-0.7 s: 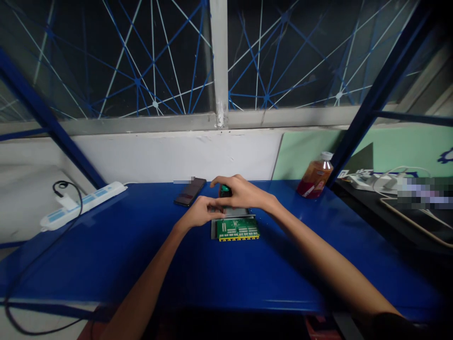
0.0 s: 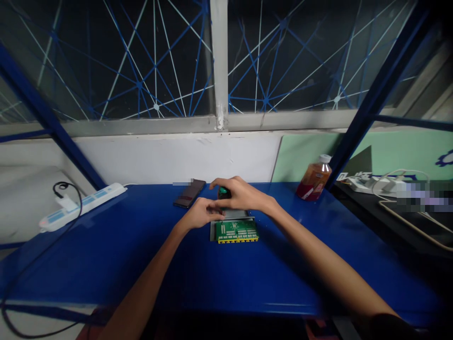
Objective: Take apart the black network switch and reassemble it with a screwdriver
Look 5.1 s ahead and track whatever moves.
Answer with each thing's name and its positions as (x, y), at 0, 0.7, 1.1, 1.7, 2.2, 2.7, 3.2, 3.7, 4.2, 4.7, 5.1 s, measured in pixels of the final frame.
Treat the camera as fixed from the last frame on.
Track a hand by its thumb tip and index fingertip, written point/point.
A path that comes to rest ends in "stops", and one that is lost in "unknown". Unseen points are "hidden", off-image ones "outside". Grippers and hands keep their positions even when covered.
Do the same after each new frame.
green and black screwdriver: (223, 196) (224, 196) (223, 196) (223, 198) (222, 199) (221, 196) (223, 196) (223, 195) (225, 192) (231, 187) (231, 187)
right hand: (216, 203)/(210, 192) (218, 201)/(212, 192) (216, 202)/(210, 192) (220, 203)/(214, 195) (220, 205)/(219, 201) (216, 201)/(213, 188) (218, 199)/(216, 189) (220, 198)/(217, 186) (225, 194)/(217, 181) (232, 188)/(224, 175) (232, 188)/(225, 177)

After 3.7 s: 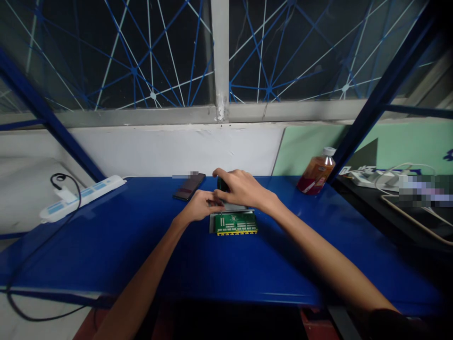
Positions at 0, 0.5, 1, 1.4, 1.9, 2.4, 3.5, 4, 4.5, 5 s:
green and black screwdriver: (222, 188) (222, 186) (231, 180) (232, 180) (278, 165) (295, 211) (286, 211) (284, 210) (280, 211) (280, 204)
left hand: (224, 209)/(221, 208) (223, 209)/(221, 206) (225, 209)/(224, 208) (226, 208)/(224, 209) (227, 206)/(226, 209) (255, 210)/(254, 211) (221, 207)/(223, 206) (225, 220)/(224, 218) (227, 242)/(225, 215) (227, 236)/(225, 216)
right hand: (219, 191)/(216, 179) (224, 187)/(217, 174) (231, 181)/(224, 168) (231, 181)/(225, 170) (254, 169)/(257, 158) (271, 195)/(284, 206) (266, 201)/(274, 195) (270, 200)/(277, 193) (271, 202)/(272, 194) (267, 198)/(272, 193)

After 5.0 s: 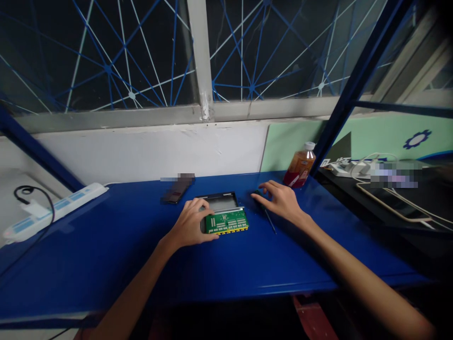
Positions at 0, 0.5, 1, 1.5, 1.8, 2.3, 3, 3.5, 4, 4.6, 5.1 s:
green circuit board with yellow ports: (226, 223) (227, 223) (226, 221) (226, 211) (227, 208) (227, 202) (225, 203) (222, 204) (220, 205) (221, 207) (218, 225)
left hand: (217, 236)/(215, 217) (217, 237)/(215, 216) (217, 236)/(215, 214) (216, 225)/(212, 204) (210, 220)/(213, 200) (210, 215)/(207, 192) (209, 207)/(212, 202) (204, 200)/(198, 214) (202, 198)/(193, 215) (206, 200)/(199, 218) (208, 207)/(206, 218)
right hand: (255, 195)/(260, 190) (245, 238)/(245, 212) (242, 231)/(244, 212) (244, 220)/(246, 202) (244, 218)/(248, 200) (244, 213)/(248, 197) (247, 197)/(250, 206) (245, 203)/(248, 210) (246, 205)/(251, 214) (247, 206)/(255, 217) (237, 246)/(242, 250)

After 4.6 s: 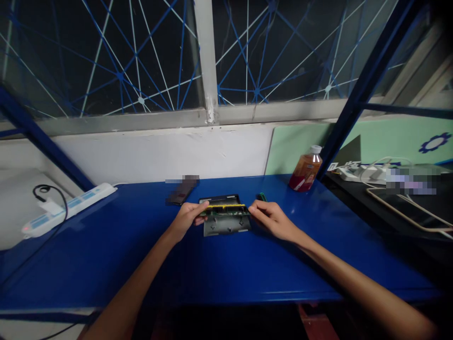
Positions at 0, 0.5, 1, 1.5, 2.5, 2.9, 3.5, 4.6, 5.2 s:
green circuit board with yellow ports: (225, 210) (221, 228) (225, 210) (228, 206) (229, 217) (228, 224) stops
left hand: (210, 202)/(203, 220) (212, 209)/(210, 220) (206, 201)/(207, 209) (210, 204)/(212, 215) (216, 231)/(218, 205) (215, 240)/(218, 216) (216, 241)/(221, 216) (215, 242)/(218, 218) (216, 240)/(218, 219)
right hand: (251, 209)/(258, 221) (240, 250)/(246, 254) (250, 219)/(251, 224) (252, 211)/(251, 210) (246, 228)/(244, 204) (244, 235)/(243, 211) (245, 236)/(242, 212) (246, 234)/(243, 211) (263, 198)/(265, 194)

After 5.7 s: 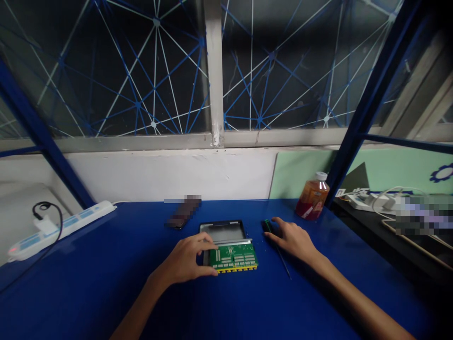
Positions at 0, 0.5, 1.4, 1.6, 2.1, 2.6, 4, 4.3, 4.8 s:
green and black screwdriver: (273, 238) (276, 227) (277, 227) (276, 228) (274, 231) (260, 231) (286, 237) hidden hidden
tiny metal screw: hidden hidden hidden hidden (260, 245) (241, 240) (243, 236) stops
left hand: (217, 276)/(220, 250) (217, 275)/(220, 251) (217, 271)/(219, 252) (218, 273)/(221, 253) (240, 250)/(241, 243) (239, 246)/(241, 236) (246, 241)/(247, 244) (244, 238)/(246, 245) (245, 241)/(248, 241)
right hand: (268, 231)/(272, 221) (271, 220)/(270, 220) (276, 217)/(277, 214) (274, 218)/(276, 214) (277, 212)/(278, 210) (265, 202)/(269, 199) (270, 207)/(274, 201) stops

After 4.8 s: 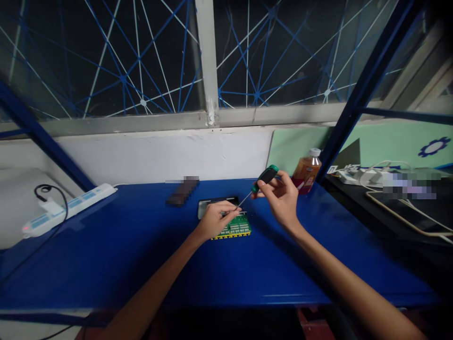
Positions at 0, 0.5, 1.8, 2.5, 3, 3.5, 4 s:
green and black screwdriver: (260, 183) (243, 196) (235, 203) stops
left hand: (239, 212)/(242, 212) (232, 222)/(236, 219) (231, 227)/(231, 226) (233, 224)/(231, 226) (231, 224)/(223, 223) (229, 221)/(225, 226) (230, 221)/(223, 229)
right hand: (261, 183)/(267, 176) (242, 202)/(246, 186) (235, 212)/(236, 194) (232, 217)/(232, 190) (231, 217)/(231, 192) stops

